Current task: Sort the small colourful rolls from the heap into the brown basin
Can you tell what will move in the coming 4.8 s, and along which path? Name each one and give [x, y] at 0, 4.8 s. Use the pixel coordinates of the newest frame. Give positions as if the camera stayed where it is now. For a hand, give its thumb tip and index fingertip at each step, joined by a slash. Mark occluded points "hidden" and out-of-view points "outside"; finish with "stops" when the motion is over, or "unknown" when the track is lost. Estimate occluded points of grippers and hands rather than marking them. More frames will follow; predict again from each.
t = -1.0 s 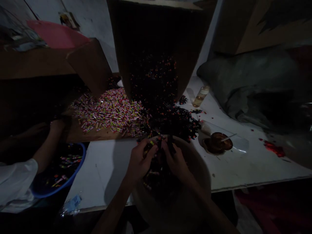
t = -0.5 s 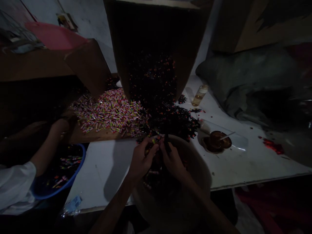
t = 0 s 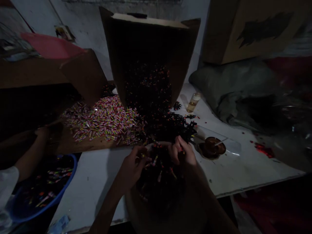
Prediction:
bunch of small colourful rolls: [141, 157] [132, 126]
left hand: [149, 156]/[148, 154] [139, 121]/[137, 122]
right hand: [179, 135]/[178, 151] [172, 139]/[168, 137]

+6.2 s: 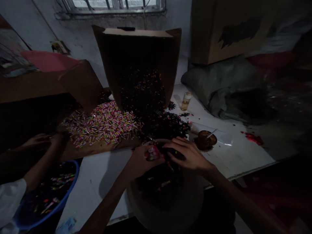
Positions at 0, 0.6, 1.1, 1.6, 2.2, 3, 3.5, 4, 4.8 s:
bunch of small colourful rolls: [152, 153] [152, 154] [152, 157] [135, 145] [132, 145] [152, 141] [153, 141] [155, 144] [152, 143]
left hand: [163, 161]/[158, 159] [167, 164]/[161, 160] [164, 162]/[158, 159] [147, 145]/[143, 149] [143, 142]/[138, 147] [154, 147]/[153, 146] [154, 147]/[153, 149] [151, 146]/[153, 145] [147, 144]/[148, 143]
right hand: [169, 153]/[162, 149] [166, 161]/[164, 156] [165, 162]/[165, 158] unknown

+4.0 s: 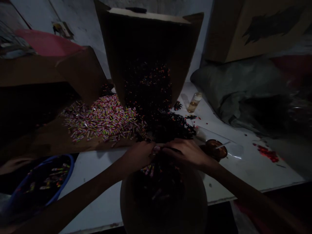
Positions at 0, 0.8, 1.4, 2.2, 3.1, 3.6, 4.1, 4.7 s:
bunch of small colourful rolls: [156, 150] [153, 148] [153, 151] [124, 147] [137, 147] hidden hidden hidden
left hand: [151, 152]/[153, 152] [147, 149]/[149, 148] [146, 155]/[151, 149] [134, 146]/[129, 149] [141, 152]/[142, 145] [136, 153]/[140, 152] [136, 154]/[142, 150] [140, 154]/[145, 150]
right hand: [164, 150]/[160, 148] [156, 152]/[154, 150] [156, 157]/[153, 152] unknown

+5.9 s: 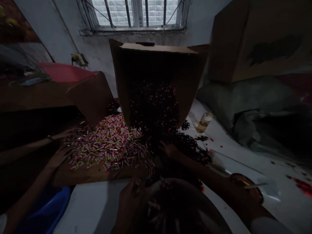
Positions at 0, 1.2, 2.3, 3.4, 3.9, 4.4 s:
bunch of small colourful rolls: [136, 187] [146, 189] [141, 197] hidden [153, 209] [153, 207]
left hand: [142, 185]/[143, 186] [165, 186]/[160, 186] [155, 190]/[151, 193] unknown
right hand: [165, 151]/[158, 147] [177, 179]/[175, 173] [168, 204]/[168, 193] [169, 219]/[172, 201] [171, 217]/[177, 206] [177, 203]/[177, 198]

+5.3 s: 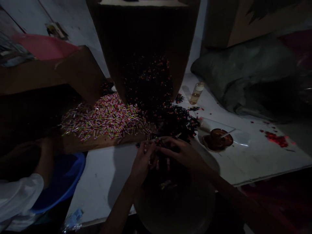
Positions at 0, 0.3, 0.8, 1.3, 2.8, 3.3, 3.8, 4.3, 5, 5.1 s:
bunch of small colourful rolls: [147, 148] [145, 149] [144, 152] [145, 156] [146, 148] [144, 149] [142, 149] [132, 158] [139, 159] [137, 158]
left hand: [157, 145]/[155, 145] [159, 147]/[159, 146] [160, 151]/[158, 152] [160, 158]/[160, 157] [159, 143]/[157, 147] [161, 146]/[156, 153] [158, 146]/[153, 152] [154, 153]/[152, 157] [157, 152]/[154, 159] [155, 150]/[153, 156]
right hand: [162, 149]/[161, 145] [166, 156]/[161, 148] [163, 162]/[163, 160] [164, 165]/[164, 165] [171, 142]/[166, 147] [168, 157]/[165, 152] [167, 156]/[165, 152] [168, 152]/[166, 150] [164, 158]/[164, 154] [164, 159]/[164, 155]

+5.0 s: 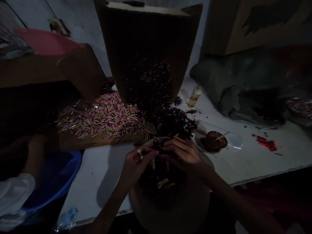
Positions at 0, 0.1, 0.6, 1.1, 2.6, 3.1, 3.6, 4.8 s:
bunch of small colourful rolls: [139, 156] [136, 156] [141, 158] [146, 154] hidden hidden hidden hidden
left hand: [156, 150]/[153, 157] [154, 149]/[152, 154] [159, 156]/[155, 162] [155, 152]/[158, 152] [144, 166]/[150, 162] stops
right hand: [162, 156]/[162, 153] [162, 157]/[163, 154] [162, 161]/[161, 158] [164, 145]/[160, 141] [165, 125]/[158, 124] [165, 116]/[164, 113] unknown

